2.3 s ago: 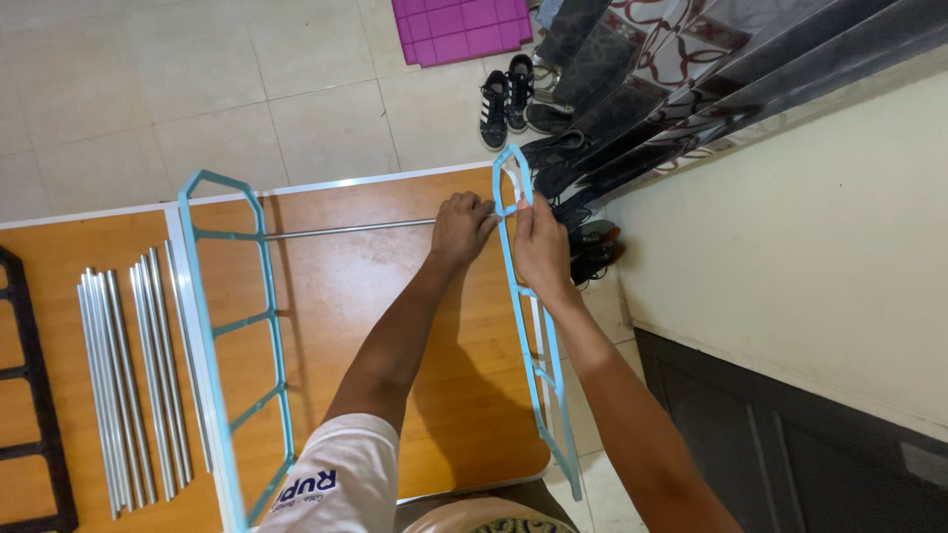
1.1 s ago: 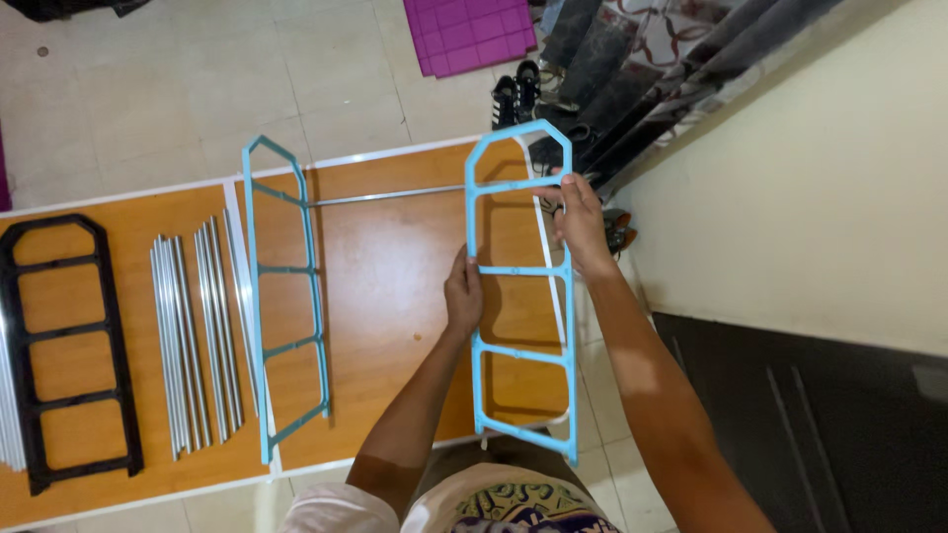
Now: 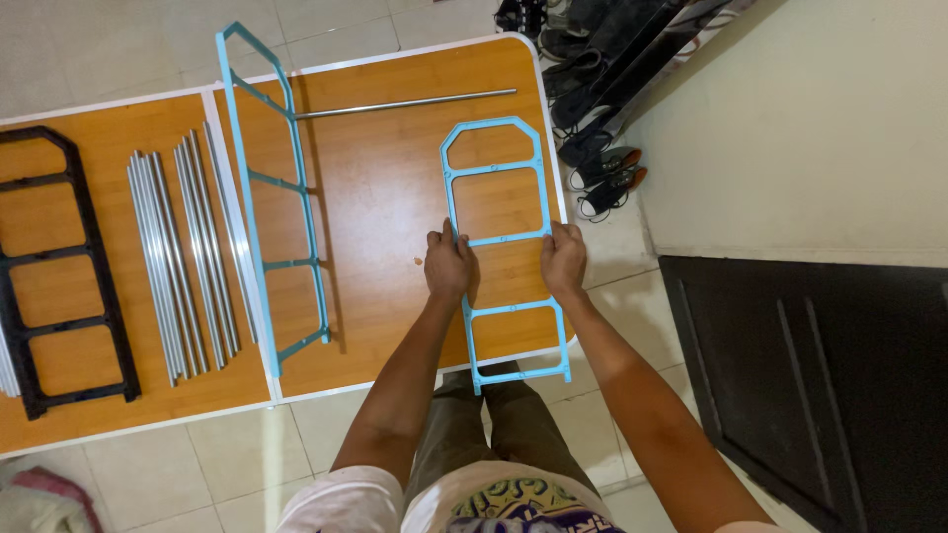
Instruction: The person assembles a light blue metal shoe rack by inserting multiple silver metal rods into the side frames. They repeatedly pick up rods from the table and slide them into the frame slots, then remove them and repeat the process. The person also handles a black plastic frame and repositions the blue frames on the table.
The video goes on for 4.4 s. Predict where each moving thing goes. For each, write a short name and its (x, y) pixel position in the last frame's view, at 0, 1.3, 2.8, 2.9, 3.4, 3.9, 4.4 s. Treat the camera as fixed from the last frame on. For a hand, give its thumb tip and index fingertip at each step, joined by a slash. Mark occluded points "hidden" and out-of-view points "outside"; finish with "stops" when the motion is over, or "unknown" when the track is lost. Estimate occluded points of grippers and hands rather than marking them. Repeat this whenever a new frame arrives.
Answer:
light blue side frame: (277, 200) (277, 200) (253, 190) (251, 192) (246, 196) (226, 198) (242, 189)
left hand: (463, 237)/(447, 219) (301, 183)/(247, 154) (224, 137)/(220, 118) (224, 137)/(219, 119) (222, 146)/(216, 129) (200, 156)/(197, 145) (164, 162)/(207, 178)
right hand: (548, 235)/(551, 220) (441, 182)/(448, 163) (277, 119)/(279, 116) (278, 123)/(281, 118) (280, 126)/(282, 119) (284, 129)/(278, 104) (364, 208)/(360, 208)

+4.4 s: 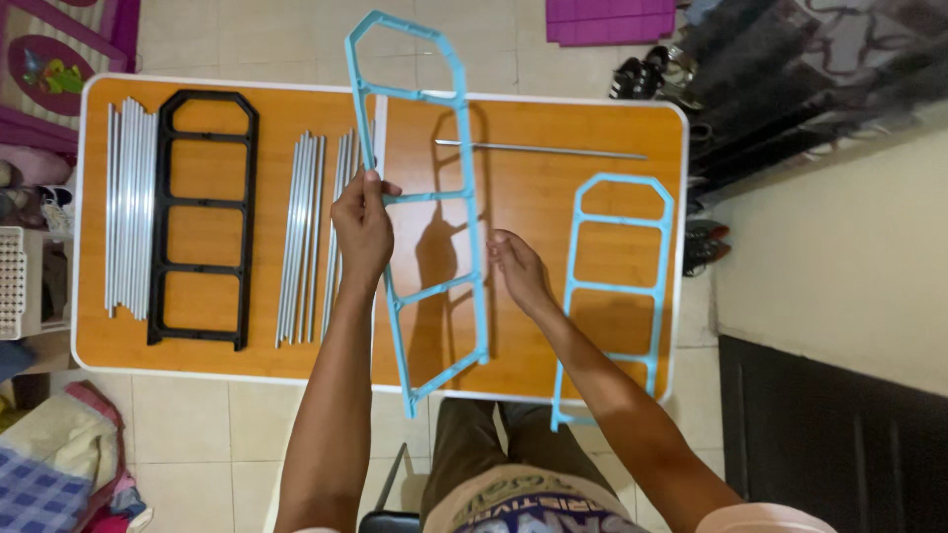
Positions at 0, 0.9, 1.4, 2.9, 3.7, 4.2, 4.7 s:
light blue side frame: (422, 204) (624, 271) (616, 271) (639, 296) stops
silver metal rod: (541, 150) (541, 150) (541, 150) (541, 150) (568, 158) (552, 157) (433, 190)
left hand: (372, 169)/(394, 187) (577, 293)/(568, 281) (575, 296)/(569, 290) (503, 269)/(489, 249) (496, 163)/(495, 155) (479, 166)/(474, 165) (372, 228)/(361, 231)
right hand: (501, 238)/(491, 235) (670, 322)/(672, 311) (661, 315)/(665, 307) (653, 276)/(666, 262) (608, 166)/(605, 155) (590, 160)/(592, 162) (470, 178)/(483, 168)

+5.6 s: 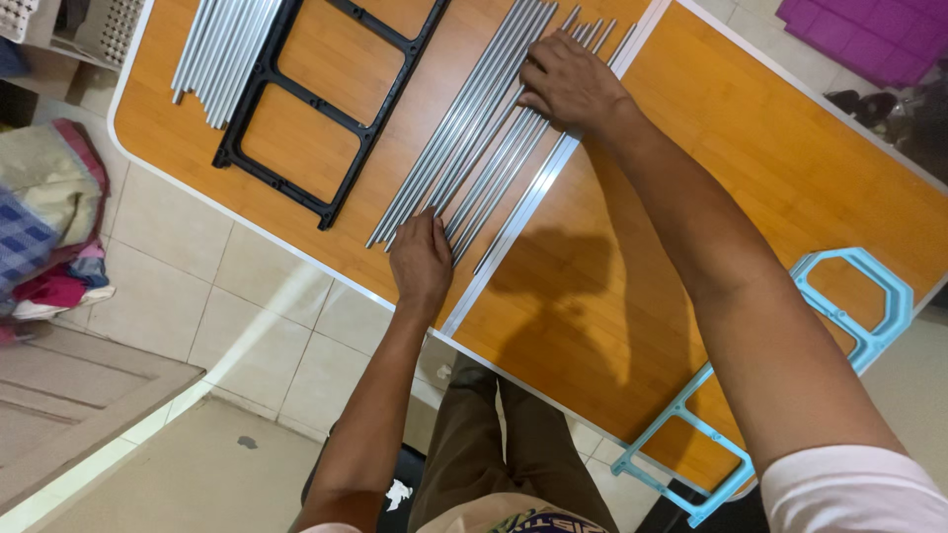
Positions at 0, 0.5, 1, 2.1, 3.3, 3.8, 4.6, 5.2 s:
light blue side frame: (767, 382) (767, 382) (767, 382) (775, 359) (797, 379) (768, 344) (657, 241) (637, 211)
light blue side frame: (770, 379) (770, 379) (770, 379) (779, 356) (802, 376) (773, 341) (661, 236) (640, 206)
silver metal rod: (486, 133) (486, 141) (529, 145) stops
left hand: (438, 220)/(435, 211) (443, 223)/(438, 209) (492, 226)/(478, 200) (684, 381)/(673, 343) (674, 384)/(682, 353) (642, 333)/(644, 306) (549, 249)/(547, 233) (526, 220)/(524, 205)
right hand: (518, 102)/(535, 74) (518, 101)/(528, 69) (660, 150)/(681, 125) (764, 413)/(782, 413) (758, 411)/(763, 411) (746, 376)/(744, 362) (648, 284)/(653, 273) (625, 257)/(629, 249)

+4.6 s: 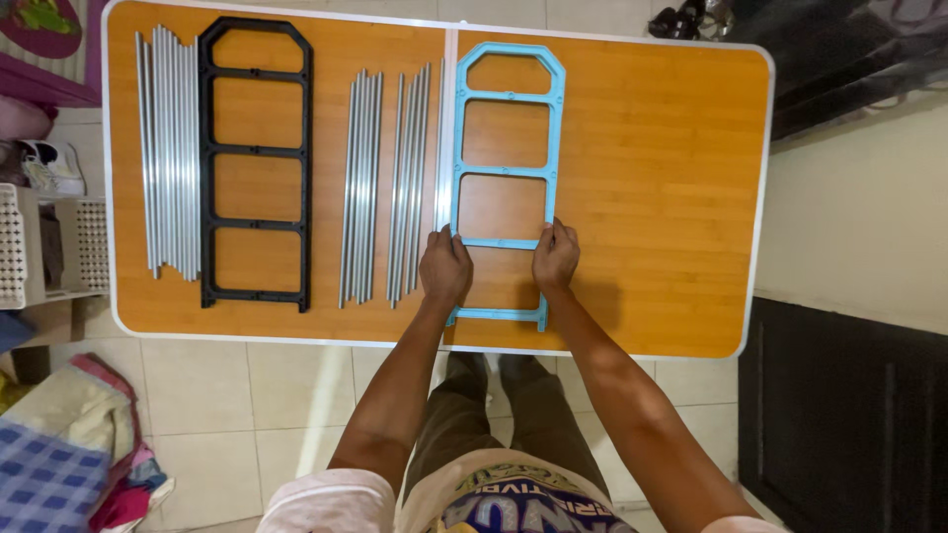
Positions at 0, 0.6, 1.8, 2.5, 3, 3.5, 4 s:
light blue side frame: (504, 179) (476, 171) (449, 161) (476, 166) stops
light blue side frame: (504, 175) (470, 159) (428, 143) (422, 205) stops
left hand: (457, 237)/(452, 228) (429, 226)/(424, 218) (404, 223)/(393, 210) (383, 253)/(373, 235) (338, 266)/(328, 246) (315, 261)/(292, 231) (297, 262)/(277, 231)
right hand: (549, 224)/(550, 215) (520, 214)/(521, 208) (497, 207)/(504, 203) (520, 243)/(537, 222) (513, 252)/(536, 222) (502, 254)/(521, 226) (464, 263)/(485, 238)

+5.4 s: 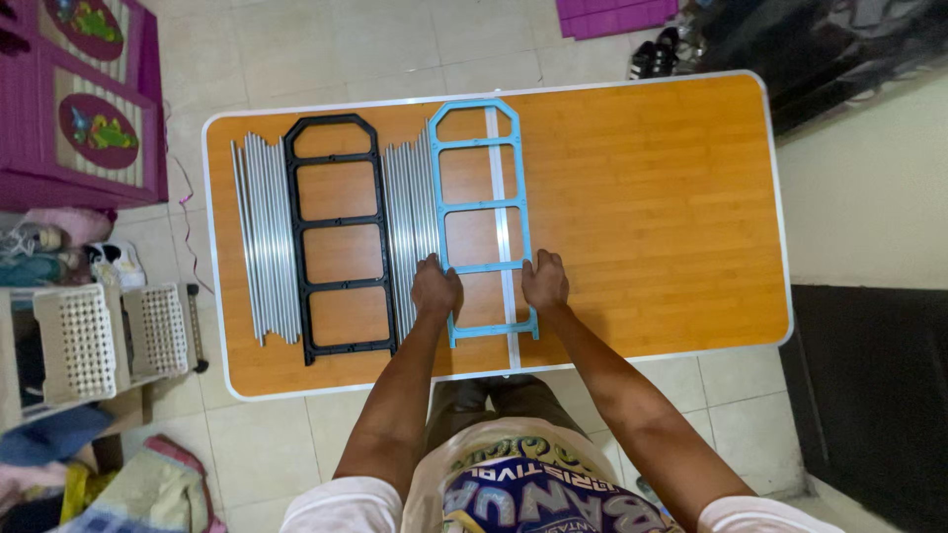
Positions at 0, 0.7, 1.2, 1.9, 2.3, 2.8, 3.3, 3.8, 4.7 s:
light blue side frame: (483, 215) (483, 215) (483, 215) (483, 215) (483, 215) (483, 215) (483, 215) (483, 215) (499, 201)
light blue side frame: (483, 210) (503, 194) (610, 198) (719, 181) (711, 185) stops
left hand: (451, 270)/(437, 258) (465, 257)/(454, 245) (556, 254)/(539, 230) (656, 242)/(646, 220) (657, 246)/(646, 228) (660, 251)/(641, 231) (561, 244)/(541, 233) (454, 262)/(433, 250) (462, 268)/(457, 253)
right hand: (528, 260)/(539, 255) (544, 253)/(548, 247) (631, 256)/(637, 246) (743, 236)/(744, 230) (739, 239)/(742, 230) (736, 238)/(749, 229) (680, 230)/(694, 215) (543, 234)/(552, 220) (539, 252)/(545, 233)

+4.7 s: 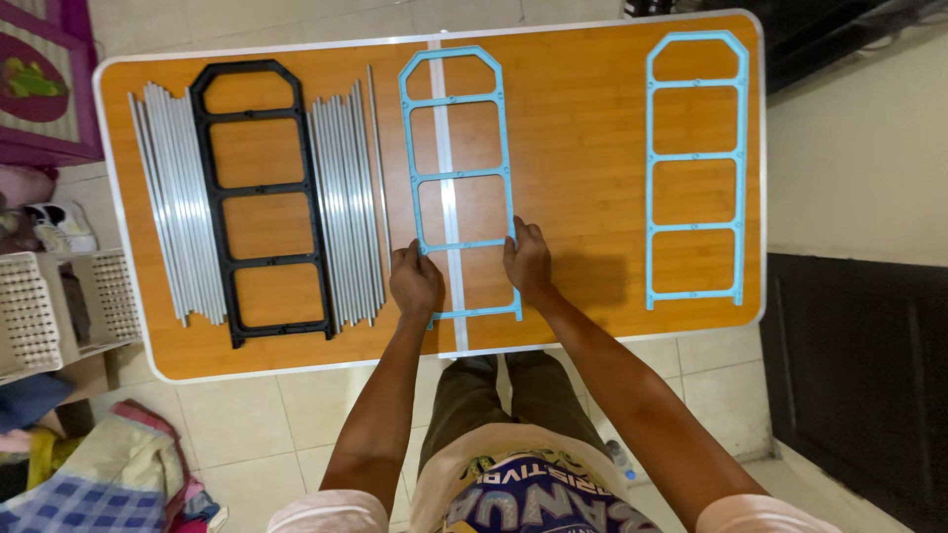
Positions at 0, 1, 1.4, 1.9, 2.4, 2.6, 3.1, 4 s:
light blue side frame: (462, 181) (492, 182) (500, 185) (500, 185) (500, 185) (500, 185) (500, 185) (451, 197)
silver metal rod: (379, 185) (379, 185) (379, 185) (420, 199) (393, 186) (387, 177) (517, 209) (661, 86)
left hand: (421, 258)/(416, 240) (450, 259)/(443, 242) (439, 259)/(426, 243) (442, 249)/(432, 242) (421, 252)/(417, 254) (409, 260)/(403, 261) (448, 247)/(434, 250) (429, 149)/(402, 145)
right hand: (509, 238)/(516, 217) (540, 238)/(554, 217) (529, 215)/(537, 193) (470, 178)/(467, 151) (445, 162)/(419, 139) (427, 170)/(413, 148) (525, 211)/(534, 199) (616, 139)/(611, 126)

